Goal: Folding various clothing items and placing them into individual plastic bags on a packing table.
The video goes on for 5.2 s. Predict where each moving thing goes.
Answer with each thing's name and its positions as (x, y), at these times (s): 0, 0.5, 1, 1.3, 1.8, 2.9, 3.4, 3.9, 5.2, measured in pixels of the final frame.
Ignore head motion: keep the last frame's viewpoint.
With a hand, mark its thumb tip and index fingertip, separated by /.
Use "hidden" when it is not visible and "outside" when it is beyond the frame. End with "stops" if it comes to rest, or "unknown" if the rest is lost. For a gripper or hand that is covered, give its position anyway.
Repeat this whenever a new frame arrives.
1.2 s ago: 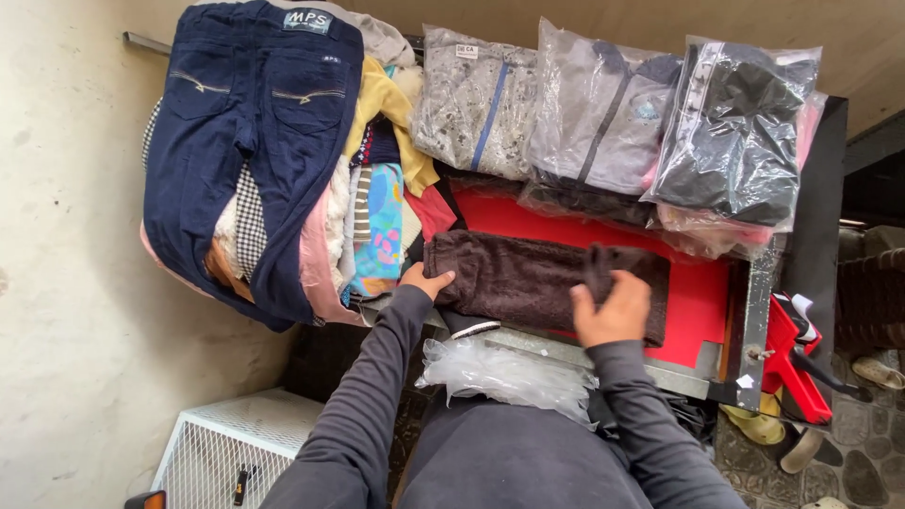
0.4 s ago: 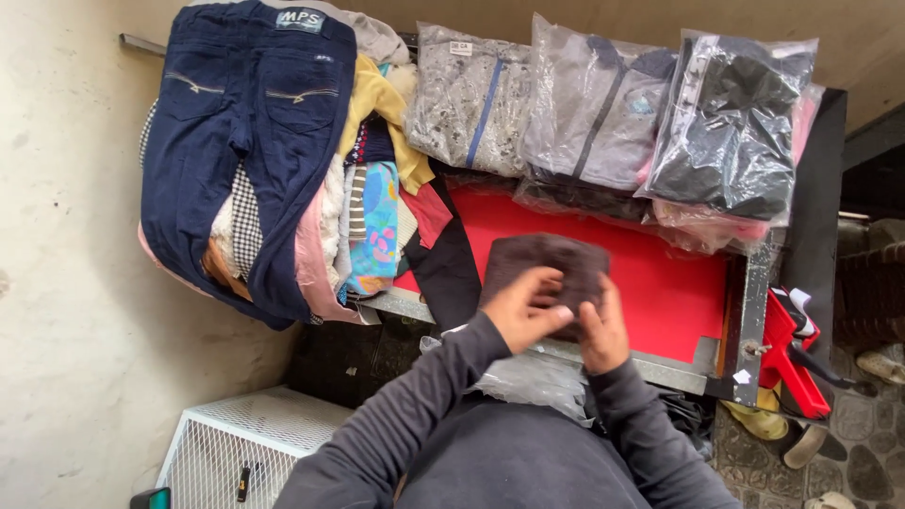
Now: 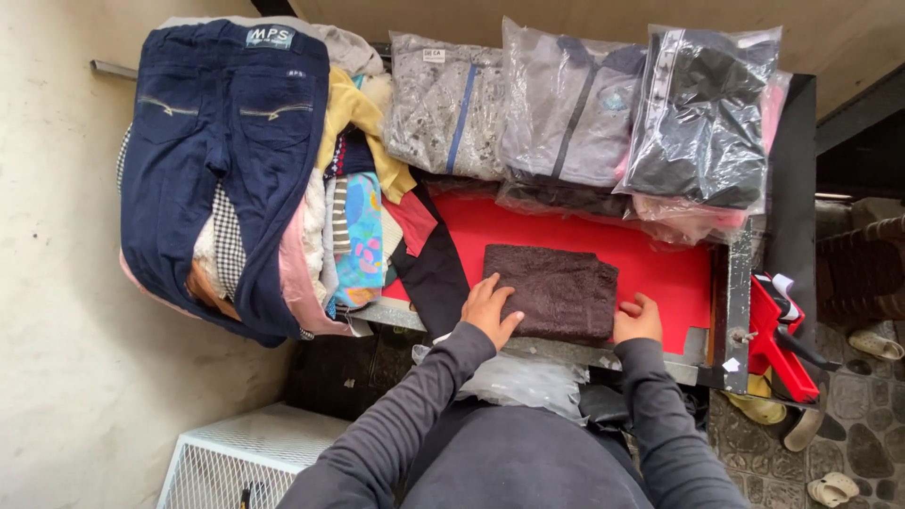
dark brown fuzzy garment: (552, 291) (565, 287) (648, 289) (620, 296) stops
clear plastic bag: hidden hidden hidden hidden (521, 364) (565, 315) (573, 324) (645, 245) (542, 326)
left hand: (518, 314)/(511, 291) (517, 327)/(513, 294) (495, 358)/(494, 352) (509, 345)/(505, 345) (517, 316)/(512, 316) (502, 378)/(491, 335) (505, 382)/(496, 345) (509, 362)/(504, 340) (465, 278)/(460, 258)
right hand: (614, 311)/(633, 294) (558, 327)/(531, 303) (635, 337)/(616, 294) (568, 334)/(589, 296) (535, 334)/(534, 330) (617, 212)/(603, 222) (657, 204)/(643, 216) (823, 194)/(806, 196) (610, 280)/(620, 272)

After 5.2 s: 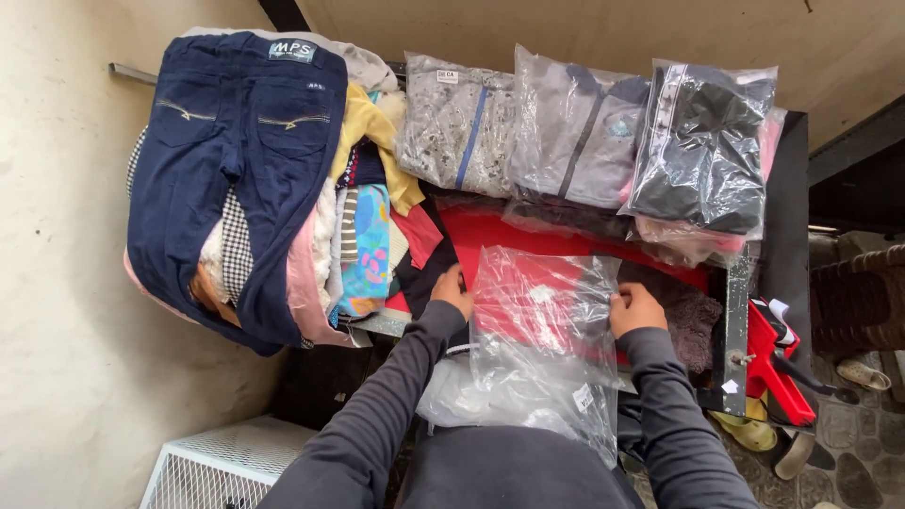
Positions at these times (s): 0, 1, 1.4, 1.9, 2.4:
dark brown fuzzy garment: (670, 311) (638, 311) (637, 317) (638, 311) (648, 313)
clear plastic bag: (544, 339) (512, 329) stops
left hand: (469, 289)/(464, 269) (495, 314)/(479, 305) (510, 380)/(510, 349) (505, 298)/(503, 288) (513, 300)/(509, 299)
right hand: (613, 297)/(623, 289) (615, 321)/(628, 299) (639, 330)/(677, 355) (664, 322)/(681, 294) (535, 368)/(543, 300)

